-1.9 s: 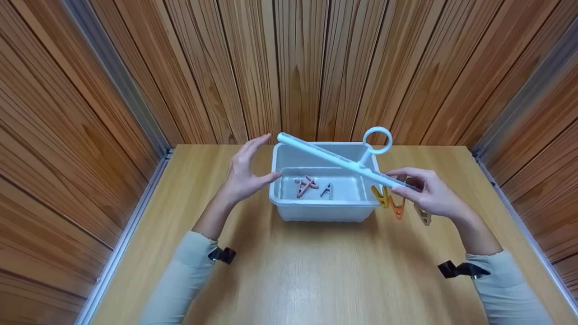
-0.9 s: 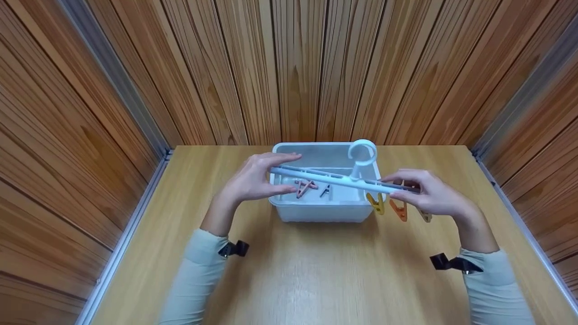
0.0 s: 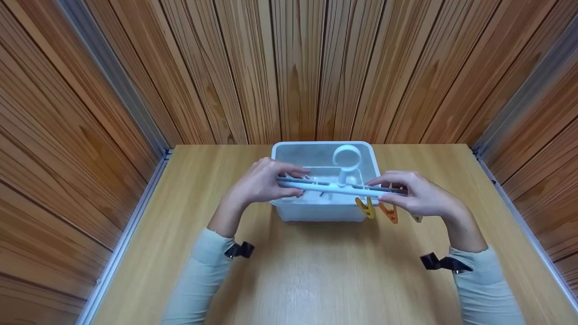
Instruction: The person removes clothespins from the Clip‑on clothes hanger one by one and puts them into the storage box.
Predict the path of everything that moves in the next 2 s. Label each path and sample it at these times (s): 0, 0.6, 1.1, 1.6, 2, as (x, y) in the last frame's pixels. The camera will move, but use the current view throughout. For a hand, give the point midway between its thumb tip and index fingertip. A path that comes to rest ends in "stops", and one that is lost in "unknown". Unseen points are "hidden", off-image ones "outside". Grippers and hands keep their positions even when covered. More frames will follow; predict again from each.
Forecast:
light blue clip-on clothes hanger: (340, 188) (337, 189) (331, 188) (322, 186) (321, 181)
beige clothespin: (417, 218) (413, 218) (403, 211) (389, 202) (389, 191)
orange clothespin: (390, 213) (387, 213) (379, 210) (367, 204) (365, 194)
left hand: (310, 184) (310, 188) (303, 188) (291, 188) (286, 186)
right hand: (378, 194) (375, 195) (378, 192) (390, 186) (402, 172)

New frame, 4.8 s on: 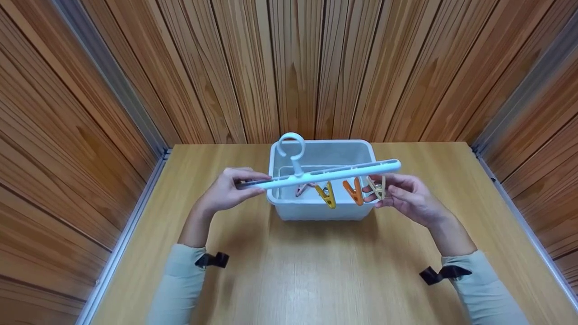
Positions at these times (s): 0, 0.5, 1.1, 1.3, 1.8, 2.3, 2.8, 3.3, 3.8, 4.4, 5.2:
light blue clip-on clothes hanger: (312, 178) (313, 179) (314, 181) (312, 182) (310, 182) (309, 182) (309, 182) (307, 184) (305, 186) (304, 190) (306, 192)
orange clothespin: (355, 192) (355, 195) (357, 198) (354, 196) (352, 197) (351, 196) (350, 196) (348, 198) (345, 201) stops
left hand: (272, 186) (273, 187) (274, 190) (273, 189) (271, 189) (271, 192) (272, 192) (269, 191) (268, 192) (267, 197) (267, 201)
right hand: (384, 183) (382, 187) (384, 188) (384, 190) (383, 188) (382, 186) (382, 185) (381, 189) (378, 192) stops

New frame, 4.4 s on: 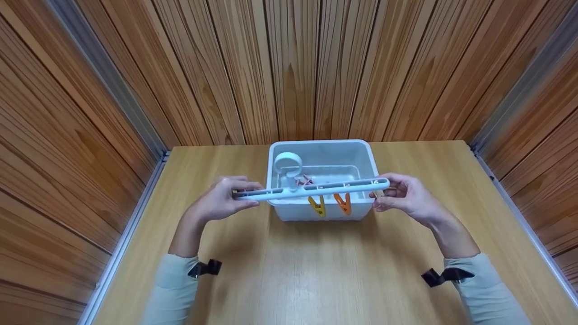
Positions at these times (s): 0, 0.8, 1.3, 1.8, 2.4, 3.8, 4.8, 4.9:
light blue clip-on clothes hanger: (303, 190) (305, 192) (310, 194) (309, 191) (302, 180) (279, 168) (270, 171) (270, 172)
beige clothespin: (377, 193) (379, 194) hidden hidden (383, 179) (371, 162) (343, 162) (342, 163)
orange clothespin: (344, 204) (345, 205) (348, 209) (349, 205) (342, 188) (319, 163) (310, 165) (310, 165)
left hand: (267, 198) (266, 202) (271, 204) (272, 202) (266, 195) (249, 193) (243, 197) (243, 197)
right hand: (377, 193) (379, 194) (382, 188) (382, 184) (382, 181) (370, 165) (345, 166) (345, 166)

